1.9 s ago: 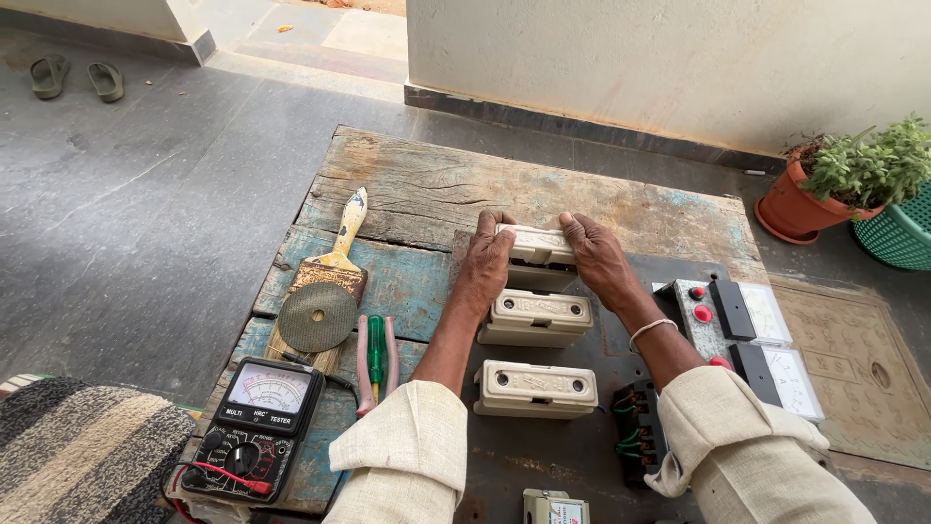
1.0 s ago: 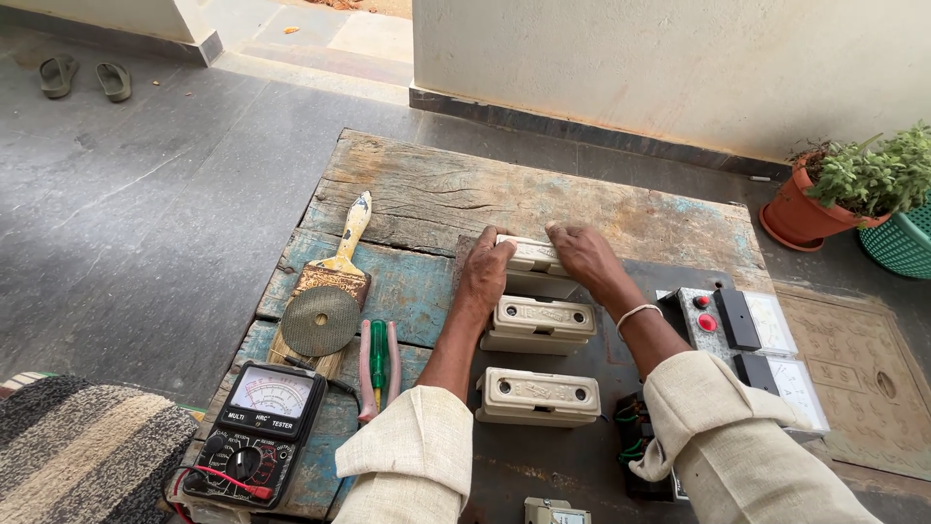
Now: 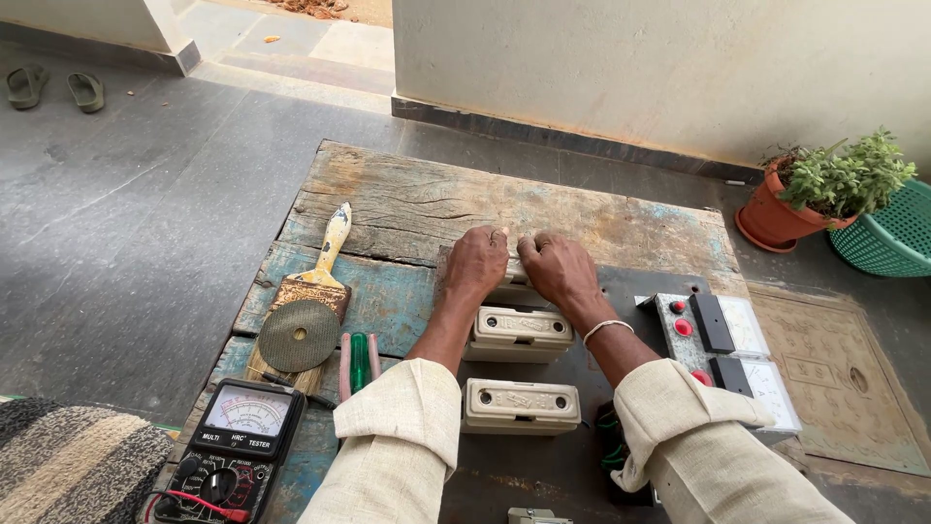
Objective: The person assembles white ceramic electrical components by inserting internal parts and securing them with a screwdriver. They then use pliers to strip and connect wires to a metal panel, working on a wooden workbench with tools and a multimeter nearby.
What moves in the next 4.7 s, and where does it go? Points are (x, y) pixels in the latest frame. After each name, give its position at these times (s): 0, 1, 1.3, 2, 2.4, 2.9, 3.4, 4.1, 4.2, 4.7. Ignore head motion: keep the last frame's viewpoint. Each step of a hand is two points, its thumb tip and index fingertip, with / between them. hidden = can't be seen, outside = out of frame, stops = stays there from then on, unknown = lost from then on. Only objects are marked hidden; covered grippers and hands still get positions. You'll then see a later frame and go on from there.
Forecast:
green-handled screwdriver: (359, 367) (359, 367) (359, 367) (359, 367) (359, 367) (359, 367) (377, 352) (405, 354) (409, 352) (397, 347)
left hand: (505, 229)/(503, 248) (513, 290)/(486, 248) (510, 318)/(478, 278) (509, 326)/(479, 287) (506, 336)/(481, 298) (415, 376)/(380, 339) (399, 369)/(351, 333) (415, 350)/(382, 319) (408, 355)/(388, 302) (402, 347)/(374, 314)
right hand: (525, 239)/(537, 263) (519, 292)/(546, 261) (520, 318)/(543, 285) (522, 328)/(539, 300) (522, 334)/(536, 310) (523, 341)/(538, 312) (520, 340)/(536, 310) (517, 344)/(533, 312) stops

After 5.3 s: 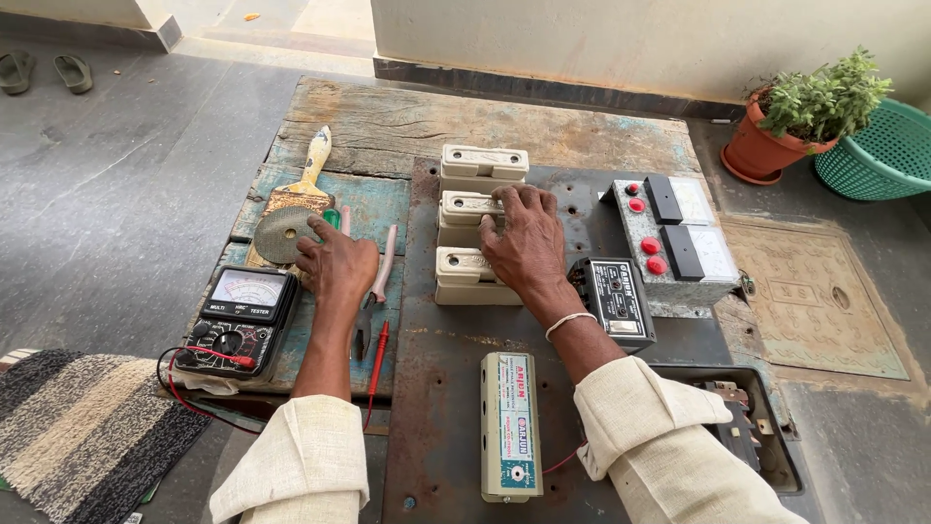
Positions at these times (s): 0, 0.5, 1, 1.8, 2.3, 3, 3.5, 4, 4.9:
green-handled screwdriver: (332, 227) (371, 275) (393, 283) (515, 273) (503, 256) (493, 233) stops
left hand: (360, 248)/(310, 221) (385, 258)/(382, 246) (395, 263)/(392, 243) (463, 247)/(458, 230) (462, 235)/(452, 229) (458, 228)/(450, 232) (469, 231)/(463, 213) (481, 239)/(467, 227) (474, 231)/(467, 220)
right hand: (486, 222)/(497, 195) (488, 224)/(499, 197) (425, 277)/(464, 232) (436, 303)/(461, 236) (444, 307)/(473, 238) (451, 298)/(487, 230) (456, 304)/(487, 232) (456, 300)/(493, 231) (463, 301)/(496, 229)

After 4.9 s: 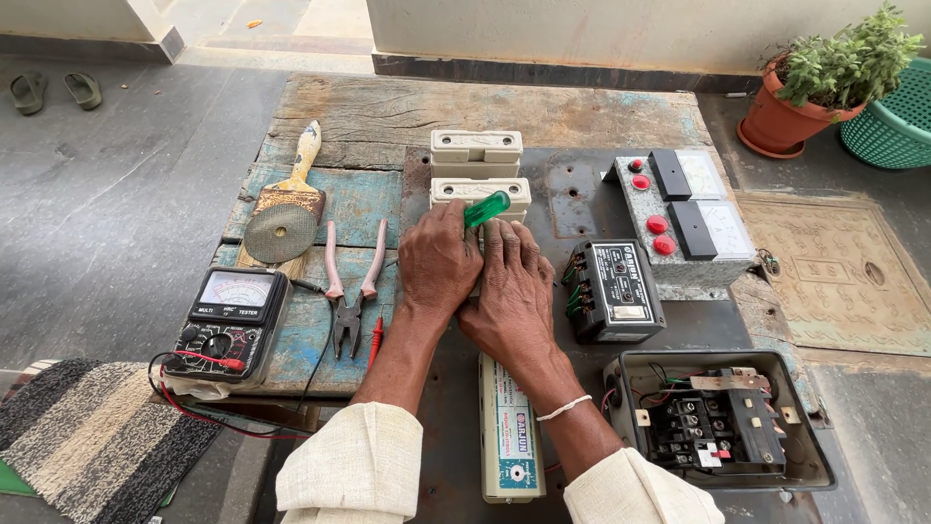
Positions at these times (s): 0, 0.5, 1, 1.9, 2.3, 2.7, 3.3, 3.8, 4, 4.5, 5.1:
green-handled screwdriver: (471, 218) (465, 213) (469, 210) (469, 214) (470, 215) (464, 213) (538, 245) (512, 272) (537, 271) (538, 283) (528, 284)
left hand: (470, 223)/(462, 212) (466, 224)/(457, 223) (469, 222)/(458, 225) (469, 222)/(461, 227) (467, 224)/(462, 225) (467, 221)/(463, 225) (553, 264)/(565, 242) (547, 288)/(560, 258) (554, 286)/(560, 257) (549, 297)/(557, 266) (550, 295)/(557, 255)
right hand: (463, 297)/(493, 219) (460, 301)/(486, 223) (456, 297)/(494, 221) (461, 296)/(502, 225) (462, 304)/(509, 231) (492, 318)/(519, 250) (591, 272)/(608, 238) (572, 285)/(573, 249) (585, 284)/(579, 257) (583, 288)/(571, 264) (570, 299)/(569, 273)

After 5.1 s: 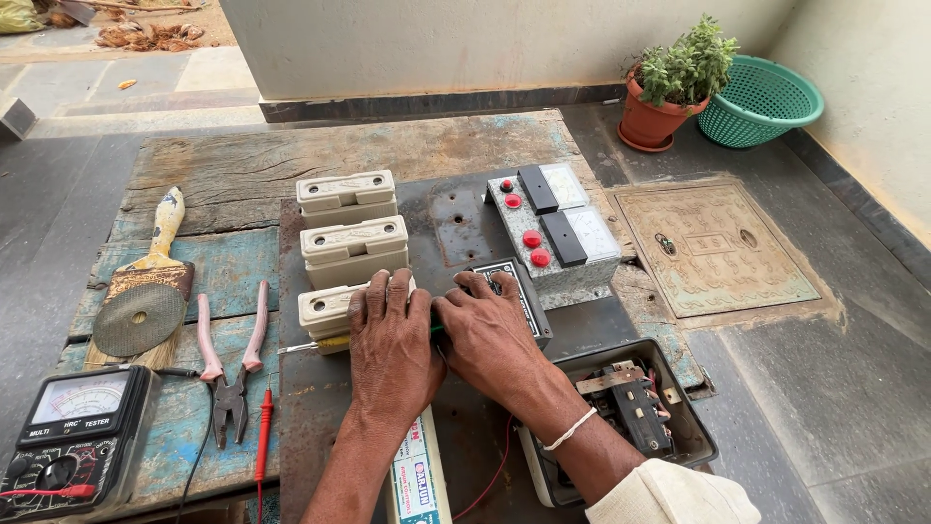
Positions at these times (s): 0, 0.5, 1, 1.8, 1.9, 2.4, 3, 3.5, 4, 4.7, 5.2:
green-handled screwdriver: (400, 333) (409, 330) (404, 331) (410, 350) (409, 351) (405, 350) (407, 351) (411, 350) (408, 354) (364, 361) (371, 339)
left hand: (427, 339)/(423, 297) (421, 348)/(426, 275) (421, 346)/(406, 278) (425, 363)/(415, 303) (420, 367)/(419, 293) (399, 371)/(381, 303) (388, 351)/(354, 329) (389, 349)/(359, 322) (389, 351)/(360, 318) (359, 373)/(376, 318) (398, 345)/(392, 297)
right hand: (445, 339)/(441, 312) (457, 325)/(446, 299) (441, 341)/(442, 311) (443, 355)/(450, 328) (442, 357)/(448, 328) (442, 359)/(447, 323) (450, 357)/(447, 320) (448, 347)/(451, 315) (451, 347)/(455, 310) (412, 367)/(432, 338) (417, 360)/(433, 311)

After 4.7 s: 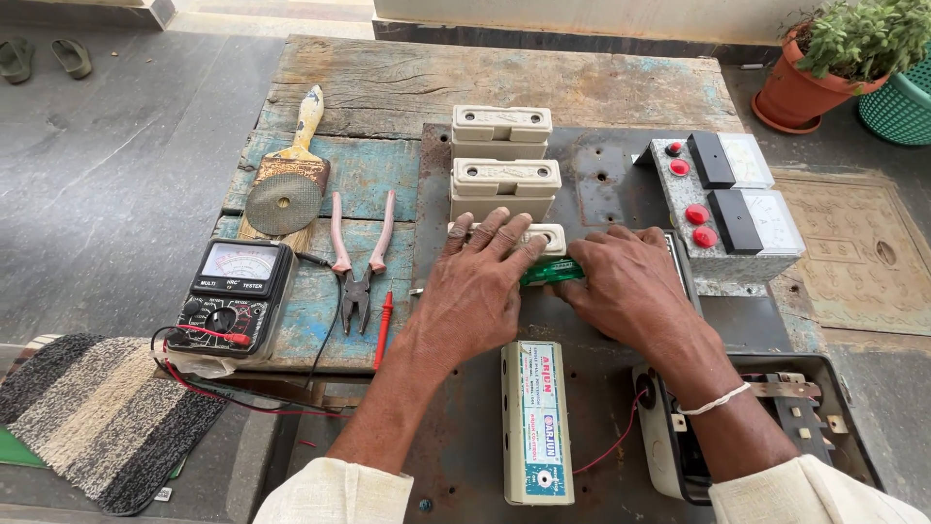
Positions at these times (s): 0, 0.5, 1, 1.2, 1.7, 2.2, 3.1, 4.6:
green-handled screwdriver: (512, 278) (523, 259) (486, 258) (473, 251) (475, 256) (478, 255) (486, 254) (437, 268)
left hand: (508, 288)/(538, 238) (545, 271)/(549, 223) (527, 273)/(541, 218) (507, 268)/(515, 224) (508, 273)/(507, 226) (513, 270)/(513, 225) (524, 264)/(511, 235) (470, 258)/(441, 246)
right hand: (556, 294)/(578, 272) (575, 287)/(594, 244) (540, 272)/(556, 229) (530, 277)/(559, 219) (474, 362)/(518, 278) (488, 361)/(506, 342) (495, 360)/(509, 346) (504, 330)/(519, 349)

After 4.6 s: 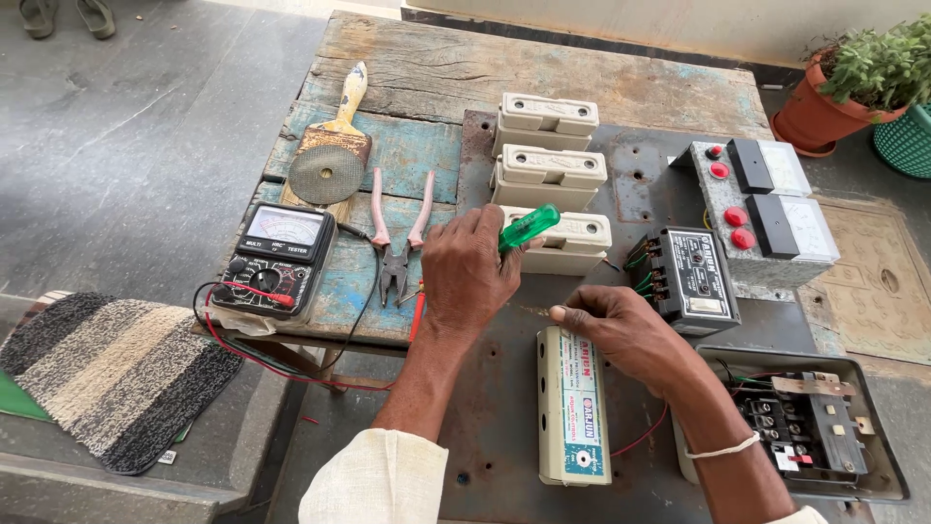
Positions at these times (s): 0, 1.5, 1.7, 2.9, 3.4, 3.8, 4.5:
green-handled screwdriver: (492, 247) (448, 235) stops
pink-handled pliers: (397, 242) (482, 200) (507, 251) (607, 274) (557, 318) (551, 318) (573, 314)
left hand: (526, 240)/(499, 226) (491, 209)/(476, 193) (517, 249)/(513, 249) (607, 444)/(576, 308) (519, 388)/(550, 323) (461, 345)/(486, 301) (473, 319)/(419, 285)
right hand: (551, 314)/(560, 335) (535, 333)/(551, 340) (537, 333)/(555, 340) (580, 300)/(594, 302) (526, 372)/(583, 315) (546, 367)/(586, 320) (556, 361)/(605, 299)

